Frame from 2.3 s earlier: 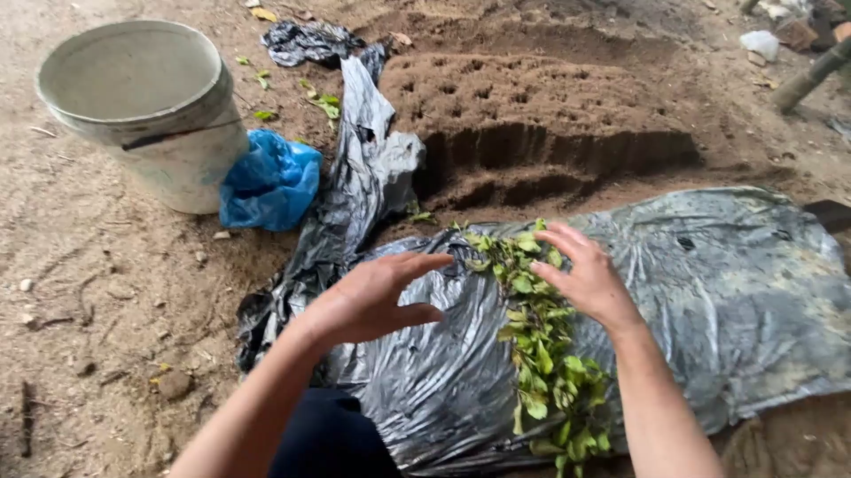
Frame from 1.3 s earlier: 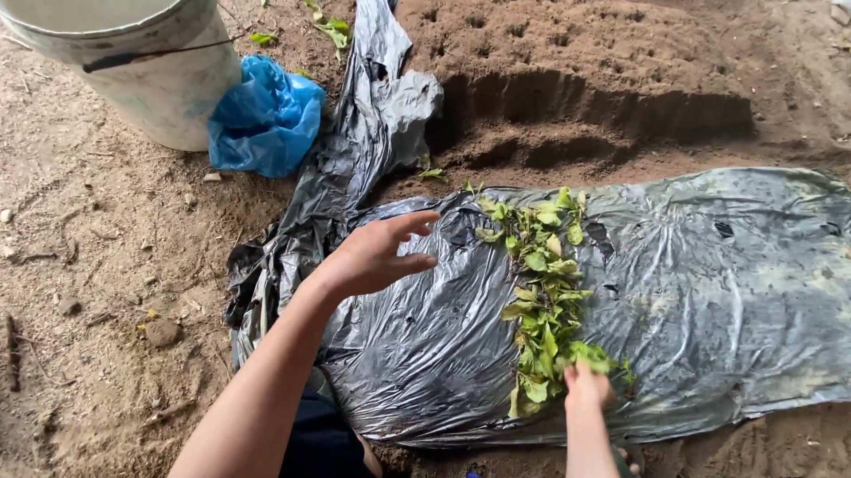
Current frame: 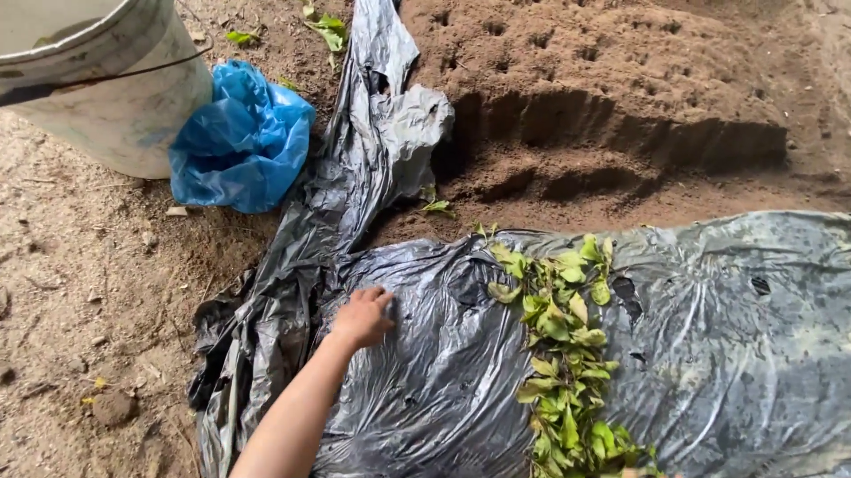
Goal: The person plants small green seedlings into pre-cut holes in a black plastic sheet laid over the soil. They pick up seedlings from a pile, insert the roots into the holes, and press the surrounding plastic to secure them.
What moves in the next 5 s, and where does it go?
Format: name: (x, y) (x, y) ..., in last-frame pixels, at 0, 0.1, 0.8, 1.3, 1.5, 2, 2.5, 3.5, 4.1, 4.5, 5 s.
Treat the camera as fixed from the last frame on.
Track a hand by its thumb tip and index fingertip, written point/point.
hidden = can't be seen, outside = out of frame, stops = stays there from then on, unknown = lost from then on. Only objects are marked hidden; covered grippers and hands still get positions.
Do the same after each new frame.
small green seedling: hidden hidden (455, 371) (455, 371) (455, 371) (455, 371) (455, 371) (455, 371) (455, 371) (455, 371) (455, 346)
left hand: (387, 319)/(392, 291) (404, 317)/(398, 289) (383, 329)/(385, 306) (388, 331)/(396, 313) (389, 317)/(402, 295) (390, 279)/(399, 261) (394, 293)/(405, 282) (408, 272)/(402, 278) (403, 269)/(405, 272) (395, 273)/(403, 265) (390, 364)/(392, 316)

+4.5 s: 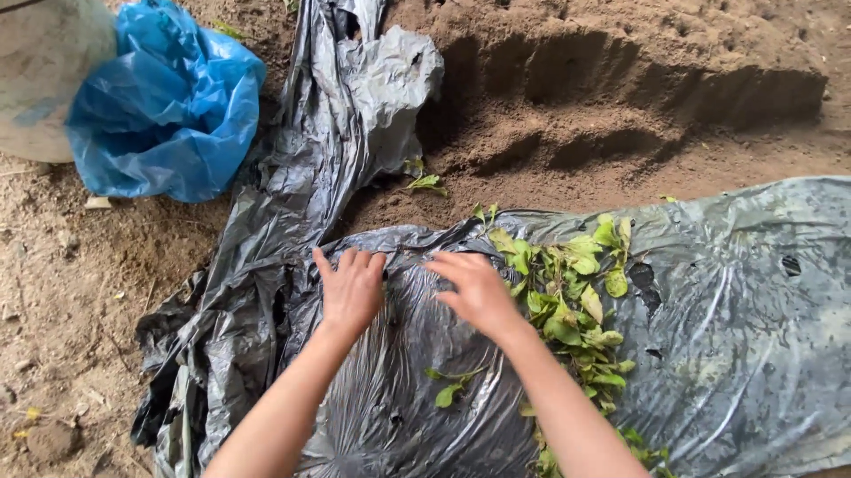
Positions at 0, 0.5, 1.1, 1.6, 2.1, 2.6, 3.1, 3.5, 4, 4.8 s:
small green seedling: (448, 386) (443, 362) (417, 257) (389, 275) (389, 273) (381, 281) (384, 289) stops
left hand: (371, 275)/(379, 264) (369, 385)/(369, 328) (372, 383)/(370, 327) (373, 382)/(371, 326) (372, 382)/(370, 325) (371, 385)/(370, 328) (375, 353)/(371, 357) (371, 349)/(377, 351) (375, 341)/(378, 343) (379, 335)/(380, 335)
right hand: (439, 300)/(427, 270) (464, 368)/(458, 370) (398, 264)/(396, 261) (383, 277)/(382, 280) (388, 275)/(385, 276) (383, 281)/(382, 263) (390, 397)/(398, 343) (385, 409)/(399, 347) (383, 409)/(399, 345) (548, 298)/(554, 292)

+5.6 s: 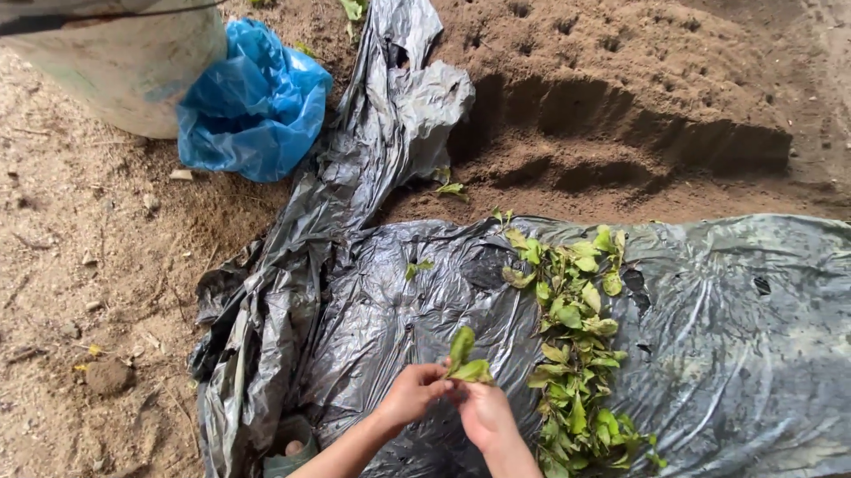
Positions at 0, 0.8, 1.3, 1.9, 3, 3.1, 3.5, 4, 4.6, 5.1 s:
yellow-green seedling: (464, 361) (475, 389) (444, 326) (414, 325) (407, 330) stops
left hand: (451, 385)/(452, 387) (446, 409)/(451, 400) (382, 367)/(406, 340) (386, 363)/(408, 340) (396, 401)/(390, 395) (397, 401)/(391, 393) (393, 396)/(393, 392) (394, 395)/(394, 382) (390, 389)/(395, 387) (385, 392)/(408, 386)
right hand: (452, 376)/(450, 360) (454, 401)/(457, 395) (426, 328)/(437, 337) (418, 329)/(418, 334) (423, 416)/(426, 391) (413, 422)/(424, 389) (415, 425)/(423, 388) (414, 424)/(421, 396) (522, 405)/(520, 406) (512, 408)/(507, 415)

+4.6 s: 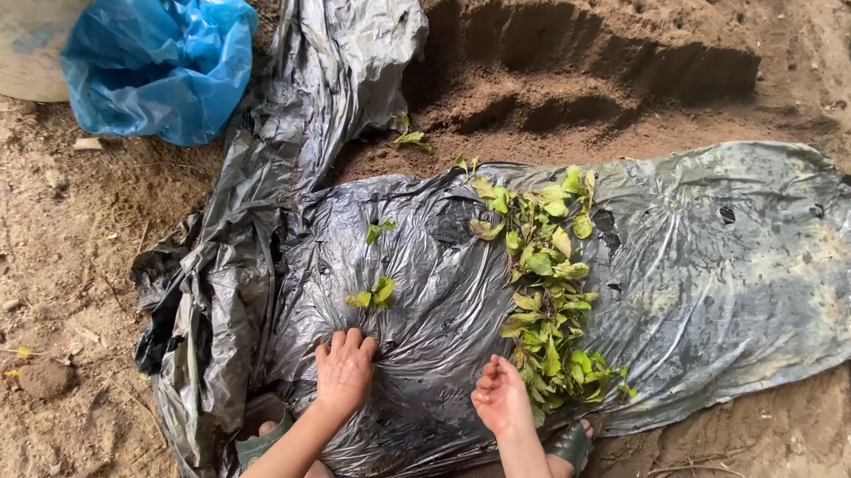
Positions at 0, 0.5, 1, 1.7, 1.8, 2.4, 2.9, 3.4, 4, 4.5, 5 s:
broad-leaved green seedling: hidden (513, 370) (450, 346) (376, 366) (369, 368) (355, 384) (351, 394) (353, 388) (388, 381) stops
left hand: (362, 356)/(367, 354) (355, 362)/(380, 352) (405, 363)/(405, 361) (374, 391)/(377, 339) (353, 380)/(378, 339) (361, 379)/(377, 339) (359, 371)/(376, 338) (327, 386)/(338, 342) (356, 422)/(338, 426) (372, 424)/(374, 429) (362, 424)/(373, 419)
right hand: (497, 359)/(494, 360) (486, 363)/(482, 370) (436, 364)/(444, 333) (379, 375)/(380, 364) (376, 377)/(375, 367) (376, 375)/(367, 372) (372, 379)/(367, 375) (375, 369)/(370, 375) (433, 402)/(432, 386) (404, 438)/(403, 430) (401, 440)/(399, 429)

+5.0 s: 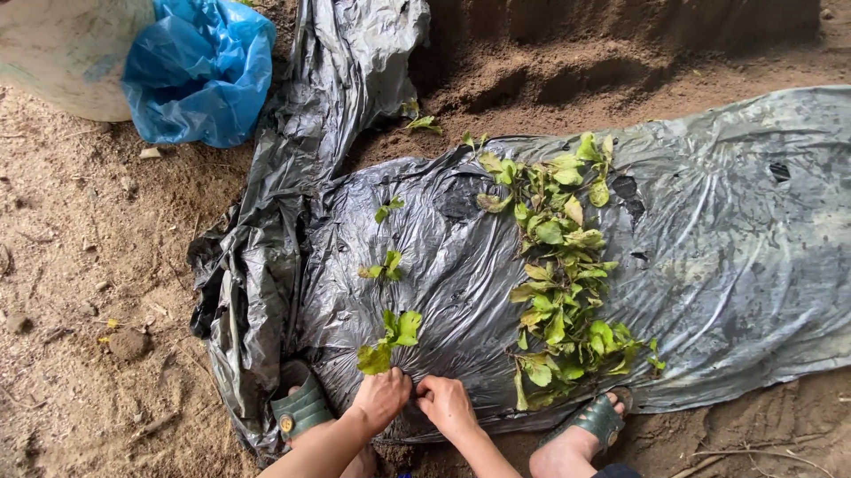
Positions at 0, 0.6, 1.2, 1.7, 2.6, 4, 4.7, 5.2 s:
small olive-green seedling: hidden hidden (546, 277) (433, 375) (381, 409) (383, 407) (385, 404) (388, 401)
left hand: (386, 390)/(397, 387) (387, 385)/(396, 386) (392, 381)/(397, 385) (388, 379)/(386, 380) (396, 382)/(407, 376) (399, 378)/(404, 376) (409, 395)/(417, 379) (431, 248)/(436, 240)
right hand: (420, 403)/(417, 394) (550, 296)/(548, 280) (551, 291)/(558, 284) (425, 394)/(427, 381) (398, 400)/(401, 405) (397, 401)/(401, 400) (423, 412)/(415, 394) (466, 273)/(470, 243)

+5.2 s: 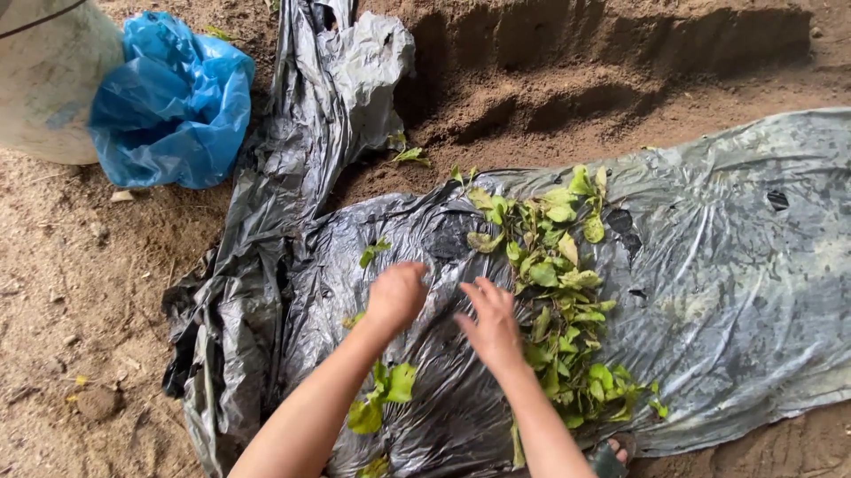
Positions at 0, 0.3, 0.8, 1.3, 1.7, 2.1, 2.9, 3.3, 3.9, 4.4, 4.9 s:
small pale green seedling: (410, 155) (410, 155) (410, 155) (410, 155) (410, 155) (410, 164) (408, 146) (434, 257) (472, 318) (486, 321) (449, 225)
left hand: (420, 289)/(425, 280) (424, 238)/(428, 238) (429, 235)/(431, 234) (419, 212)/(418, 203) (400, 185)/(389, 175) (413, 178)/(392, 174) (415, 170)/(408, 163) (420, 281)/(417, 273) (438, 346)/(444, 340) (440, 351)/(447, 341) (438, 378)/(447, 342)
right hand: (457, 320)/(460, 287) (435, 345)/(448, 299) (436, 341)/(436, 270) (436, 342)/(435, 269) (433, 340)/(436, 266) (438, 334)/(438, 265) (437, 332)/(438, 266) (445, 288)/(441, 284) (458, 334)/(458, 311) (473, 330)/(475, 322) (448, 235)/(452, 229)

